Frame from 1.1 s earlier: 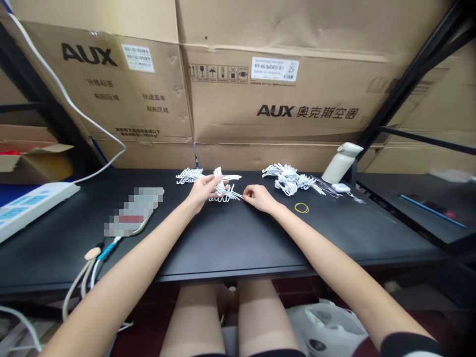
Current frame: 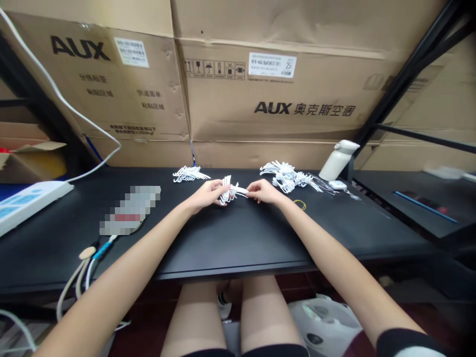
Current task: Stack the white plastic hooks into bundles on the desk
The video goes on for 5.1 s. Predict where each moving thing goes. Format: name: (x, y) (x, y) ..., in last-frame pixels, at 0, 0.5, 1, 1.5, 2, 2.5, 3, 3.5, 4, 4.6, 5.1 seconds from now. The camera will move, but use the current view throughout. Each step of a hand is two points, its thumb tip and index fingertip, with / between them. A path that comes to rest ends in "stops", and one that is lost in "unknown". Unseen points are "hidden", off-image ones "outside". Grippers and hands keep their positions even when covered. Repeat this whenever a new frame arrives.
white plastic hook: hidden (240, 192) (244, 166) (234, 178) (232, 179) hidden hidden hidden hidden hidden hidden
right hand: (246, 196)/(246, 196) (250, 194)/(250, 194) (254, 173)/(254, 172) (246, 181)/(245, 180) (245, 183)/(243, 182) (244, 183)/(243, 183) (241, 184)/(242, 184) (242, 184)/(242, 184) (240, 186)/(240, 185) (239, 188)/(237, 190) (238, 191)/(236, 192)

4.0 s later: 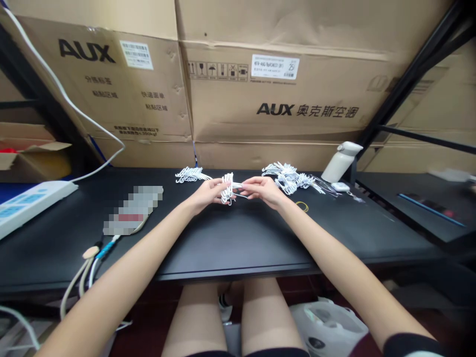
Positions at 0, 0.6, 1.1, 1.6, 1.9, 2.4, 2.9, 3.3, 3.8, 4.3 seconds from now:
right hand: (242, 187)/(242, 186) (241, 189)/(238, 191) (240, 192)/(238, 193) (236, 194)/(236, 196) (234, 196)/(236, 198) (234, 198)/(235, 199) (232, 199)/(233, 201) (232, 199)/(234, 202) (233, 199)/(234, 202) (237, 188)/(237, 192)

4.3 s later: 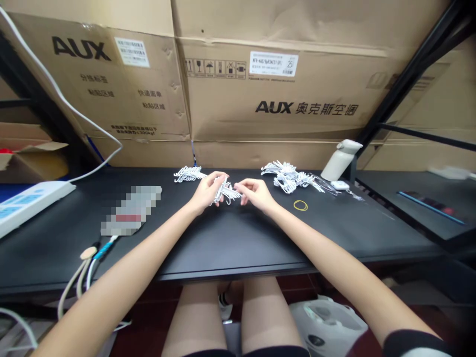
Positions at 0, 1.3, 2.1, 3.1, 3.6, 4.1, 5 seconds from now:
left hand: (228, 177)/(229, 178) (225, 176)/(227, 177) (224, 175)/(226, 176) (228, 179)/(230, 180) (230, 181)/(231, 182) (233, 183)/(234, 183) (233, 182)/(238, 183)
right hand: (236, 187)/(236, 191) (244, 186)/(247, 186) (245, 189)/(245, 190) (238, 193)/(238, 194) (234, 194)/(238, 196) (232, 194)/(238, 199) (230, 196)/(232, 205)

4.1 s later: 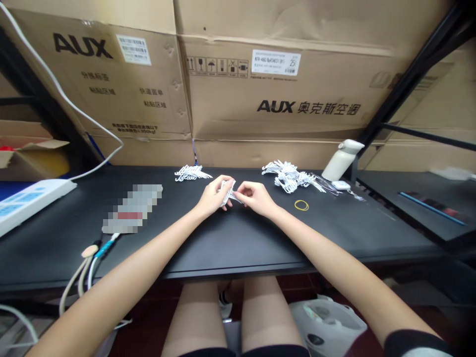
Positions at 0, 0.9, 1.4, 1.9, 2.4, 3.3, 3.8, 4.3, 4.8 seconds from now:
bundle of white plastic hooks: (228, 192) (229, 194) (227, 195) (226, 199) (226, 199) (224, 203) (222, 203) (216, 191) (211, 184)
left hand: (234, 183)/(235, 182) (234, 181)/(239, 182) (233, 178)/(239, 184) (235, 182)/(236, 191) (236, 179)/(240, 201) (240, 187)/(239, 202) (236, 181)/(233, 193) (220, 171)/(223, 181) (207, 167)/(212, 174)
right hand: (234, 194)/(239, 198) (231, 196)/(233, 205) (231, 197)/(235, 206) (229, 203)/(231, 210) (231, 202)/(237, 209) (229, 204)/(234, 212) (232, 196)/(233, 204) (240, 185)/(239, 189) (241, 194)/(237, 194)

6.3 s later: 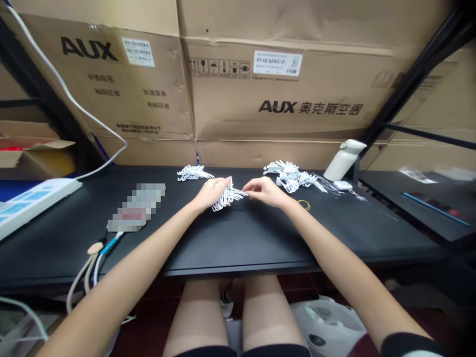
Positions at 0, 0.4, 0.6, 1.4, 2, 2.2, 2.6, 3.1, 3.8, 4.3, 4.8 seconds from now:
bundle of white plastic hooks: (222, 196) (222, 196) (222, 196) (226, 199) (227, 201) (228, 201) (232, 191) (232, 193) (231, 196) (228, 207) (227, 197)
left hand: (232, 179)/(232, 190) (230, 175)/(231, 184) (231, 175)/(230, 184) (238, 183)/(237, 190) (240, 186)/(237, 194) (241, 186)/(237, 195) (234, 179)/(241, 193) (238, 190)/(240, 195) (239, 189)/(241, 198) (243, 196)/(243, 209) (239, 188)/(239, 193)
right hand: (246, 194)/(243, 195) (243, 191)/(240, 192) (243, 190)/(240, 191) (233, 197)/(239, 210) (232, 202)/(236, 212) (231, 201)/(238, 212) (236, 192)/(243, 203) (235, 193)/(242, 206) (237, 193)/(241, 209) (233, 202)/(241, 218) (235, 194)/(238, 205)

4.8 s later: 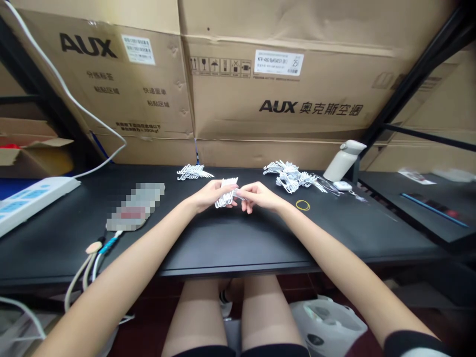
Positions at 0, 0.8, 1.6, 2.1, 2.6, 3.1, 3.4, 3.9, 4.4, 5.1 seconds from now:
bundle of white plastic hooks: (227, 196) (213, 181) (222, 185) (225, 191) (227, 192) (229, 194) (227, 193) (227, 194) (208, 176) (224, 186)
white plastic hook: hidden (229, 187) (248, 173) (236, 184) hidden hidden hidden hidden hidden hidden
white plastic hook: hidden hidden hidden hidden hidden hidden hidden hidden (218, 189) (246, 187)
left hand: (239, 187)/(239, 192) (211, 168)/(216, 171) (230, 178)/(231, 182) (236, 183)/(236, 188) (237, 186)/(235, 188) (240, 188)/(238, 190) (239, 187)/(239, 190) (239, 188)/(239, 191) (207, 163)/(210, 167) (233, 178)/(233, 181)
right hand: (235, 193)/(238, 204) (235, 204)/(231, 190) (254, 176)/(256, 175) (245, 188)/(246, 185) (242, 191)/(242, 191) (234, 196)/(235, 203) (237, 187)/(234, 200) (234, 193)/(234, 203) (230, 200)/(229, 186) (258, 191)/(252, 187)

